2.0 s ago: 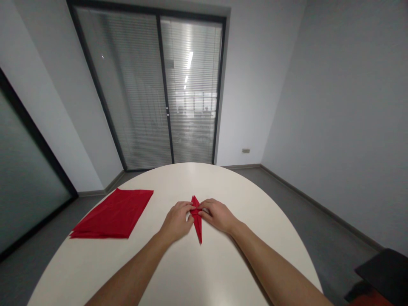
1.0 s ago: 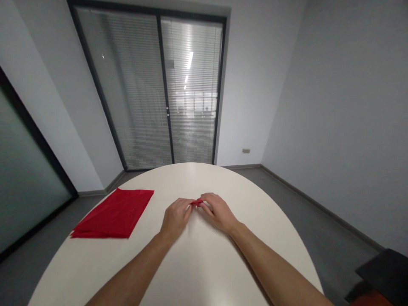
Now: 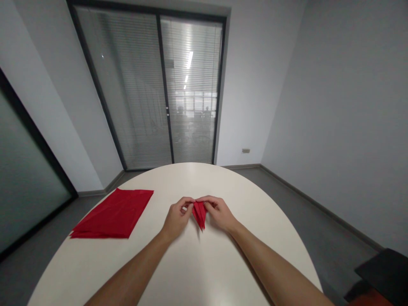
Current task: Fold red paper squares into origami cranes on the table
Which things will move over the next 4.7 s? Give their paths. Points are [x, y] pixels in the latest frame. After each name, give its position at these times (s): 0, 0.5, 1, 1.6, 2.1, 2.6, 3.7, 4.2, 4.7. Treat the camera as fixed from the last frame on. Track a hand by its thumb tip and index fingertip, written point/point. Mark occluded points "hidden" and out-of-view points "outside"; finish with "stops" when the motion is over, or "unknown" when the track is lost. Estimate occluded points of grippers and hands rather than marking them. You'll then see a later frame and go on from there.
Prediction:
red origami crane: [200, 213] [198, 212] [201, 211] [200, 208] stops
right hand: [203, 202]/[195, 203] [199, 203]/[198, 198] [200, 204]/[195, 200] [196, 213]/[191, 202] [195, 216]/[191, 202] [198, 210]/[192, 200] [199, 206]/[196, 204] stops

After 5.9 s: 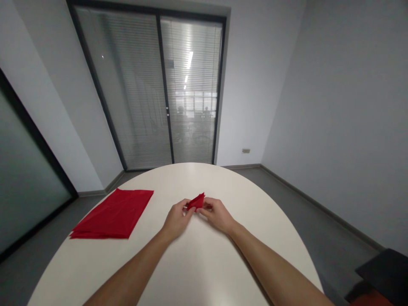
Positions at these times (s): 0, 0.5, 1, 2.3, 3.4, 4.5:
right hand: [197, 210]/[195, 208] [200, 204]/[198, 205] [201, 204]/[199, 188] [200, 204]/[196, 203] stops

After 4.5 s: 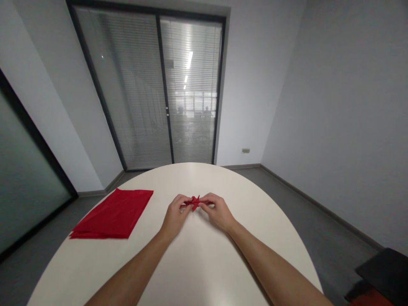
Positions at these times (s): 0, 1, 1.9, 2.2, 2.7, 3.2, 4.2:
red origami crane: [195, 202] [196, 205] [195, 204] [196, 204] [196, 203] [197, 210] [196, 211]
right hand: [200, 204]/[197, 203] [196, 208]/[196, 205] [195, 211]/[197, 209] [196, 208]/[198, 209] [197, 205]/[197, 203] [202, 200]/[199, 191] [200, 202]/[201, 201]

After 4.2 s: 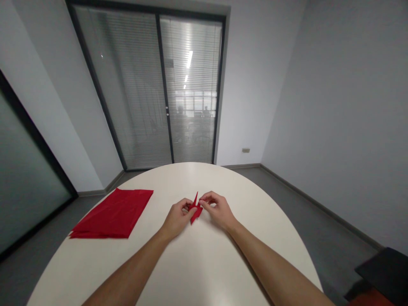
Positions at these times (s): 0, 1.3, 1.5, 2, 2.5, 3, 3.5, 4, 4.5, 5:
red origami crane: [196, 211] [195, 208] [196, 207] [196, 209] [196, 209] [197, 210] [195, 208] [193, 204] stops
left hand: [197, 208]/[196, 207] [194, 205]/[195, 199] [195, 206]/[197, 198] [196, 207]/[198, 198] [196, 209]/[198, 200] [197, 208]/[197, 203] [194, 204]/[193, 203] [192, 201]/[190, 200] [190, 199]/[192, 198] [190, 203]/[191, 195]

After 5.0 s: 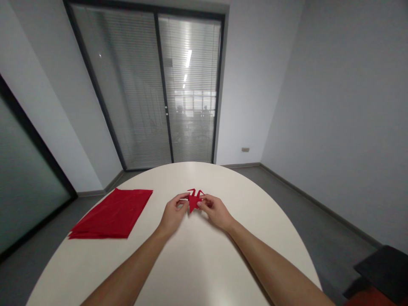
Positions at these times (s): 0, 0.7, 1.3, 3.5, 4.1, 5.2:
red origami crane: [194, 201] [195, 204] [200, 196] [221, 176] stops
red paper square: [115, 214] [115, 214] [115, 214] [115, 214] [110, 214] [187, 214]
left hand: [190, 202]/[190, 194] [192, 201]/[190, 199] [190, 201]/[187, 196] [173, 204]/[174, 196] [139, 199]/[139, 201] [209, 226]/[215, 220]
right hand: [197, 203]/[195, 202] [198, 203]/[197, 199] [204, 197]/[211, 195] unknown

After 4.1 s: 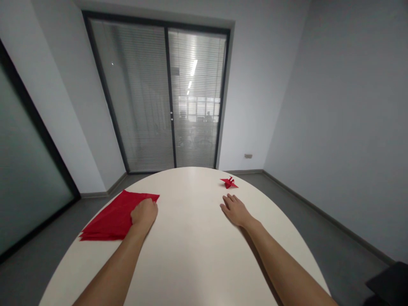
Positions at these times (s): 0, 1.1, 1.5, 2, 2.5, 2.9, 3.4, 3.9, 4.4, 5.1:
red paper square: [122, 216] [197, 219] [197, 221] [200, 223] [202, 225] [205, 223] [206, 223] [207, 223] [207, 221] [207, 219]
left hand: [152, 203]/[151, 204] [220, 231]/[225, 226] [215, 236]/[227, 234] [203, 223]/[202, 209] [195, 216]/[193, 204] [201, 220]/[198, 206] [198, 215]/[194, 204] [201, 218]/[200, 205] [199, 217]/[201, 206] [200, 221]/[200, 207]
right hand: [222, 204]/[223, 198] [223, 204]/[223, 200] [204, 208]/[198, 210] [207, 213]/[205, 203] [203, 214]/[206, 201] [205, 212]/[207, 200] [201, 213]/[207, 199] [205, 212]/[206, 201] [204, 219]/[204, 204] [206, 222]/[205, 205]

